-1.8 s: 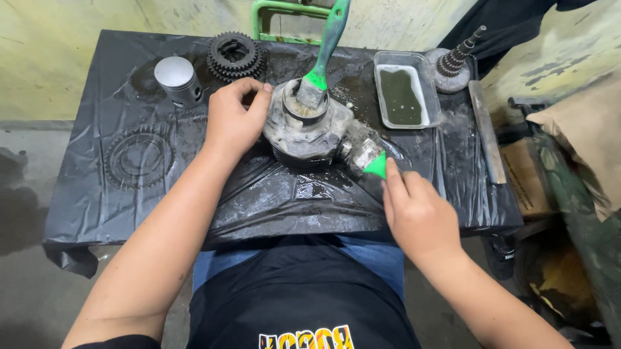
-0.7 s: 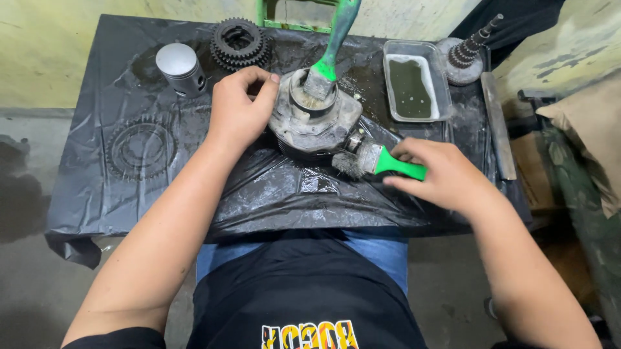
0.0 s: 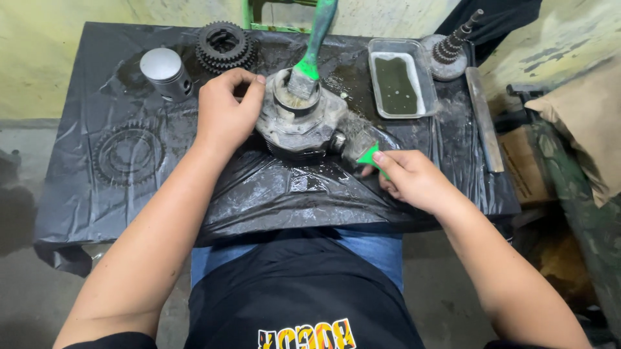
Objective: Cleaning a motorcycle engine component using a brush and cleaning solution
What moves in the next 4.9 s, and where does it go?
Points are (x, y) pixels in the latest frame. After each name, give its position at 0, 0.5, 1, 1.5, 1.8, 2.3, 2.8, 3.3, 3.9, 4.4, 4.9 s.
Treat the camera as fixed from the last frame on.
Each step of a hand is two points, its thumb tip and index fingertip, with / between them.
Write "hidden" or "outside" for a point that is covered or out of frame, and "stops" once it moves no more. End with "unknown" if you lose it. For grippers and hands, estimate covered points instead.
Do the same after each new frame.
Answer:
right hand: (377, 155)/(369, 176) (377, 182)/(381, 157) (375, 156)/(385, 160) (384, 138)/(382, 145) (385, 159)/(382, 150) (374, 157)/(368, 177) (378, 177)/(382, 158) (379, 157)/(388, 161) (371, 145)/(365, 151) (376, 166)/(372, 142) (371, 152)/(370, 184)

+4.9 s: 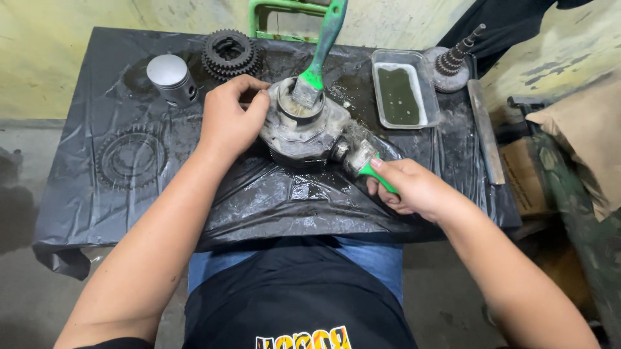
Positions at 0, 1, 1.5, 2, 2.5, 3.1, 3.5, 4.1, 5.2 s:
green-handled brush with frayed bristles: (368, 166) (367, 151) (376, 157) (375, 150) (373, 147) (371, 157) (375, 158) (367, 149) (379, 159)
right hand: (373, 161)/(371, 192) (381, 160)/(389, 159) (381, 154)/(393, 181) (389, 154)/(383, 135) (383, 153)/(379, 135) (377, 153)/(370, 184) (372, 183)/(388, 155) (385, 158)/(395, 162) (382, 174)/(384, 152)

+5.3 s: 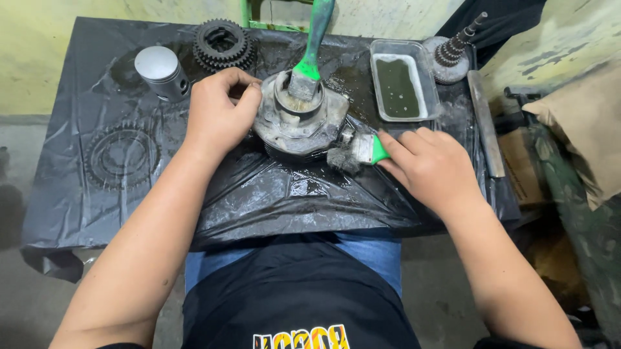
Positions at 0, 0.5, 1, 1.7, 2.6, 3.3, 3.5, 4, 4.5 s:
green-handled brush with frayed bristles: (376, 148) (374, 143) (372, 150) (372, 132) (374, 156) (404, 170) (410, 167) (414, 168) (389, 149)
right hand: (382, 159)/(381, 137) (377, 149)/(386, 159) (369, 156)/(377, 171) (384, 140)/(391, 141) (382, 160)/(377, 163) (410, 175)/(398, 179) (414, 173)/(401, 170) (428, 171)/(406, 160) (399, 150)/(388, 152)

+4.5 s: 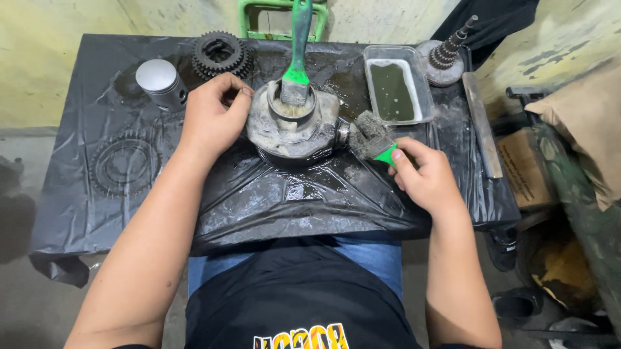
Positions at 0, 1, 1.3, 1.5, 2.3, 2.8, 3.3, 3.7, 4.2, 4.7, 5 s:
right hand: (394, 152)/(383, 155) (390, 152)/(387, 144) (387, 153)/(380, 147) (393, 151)/(386, 144) (403, 147)/(394, 142) (407, 151)/(401, 146) (390, 156)/(387, 153) (388, 153)/(382, 150) (393, 153)/(391, 152) (388, 153)/(384, 149) (393, 151)/(391, 150)

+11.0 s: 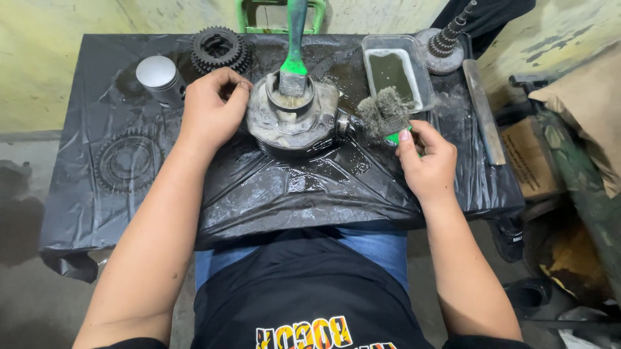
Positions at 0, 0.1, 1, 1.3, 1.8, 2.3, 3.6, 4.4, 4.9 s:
green-handled brush with frayed bristles: (395, 133) (396, 133) (388, 141) (383, 144) stops
right hand: (409, 132)/(403, 128) (408, 131)/(402, 128) (397, 140)/(394, 143) (388, 142)/(391, 147) stops

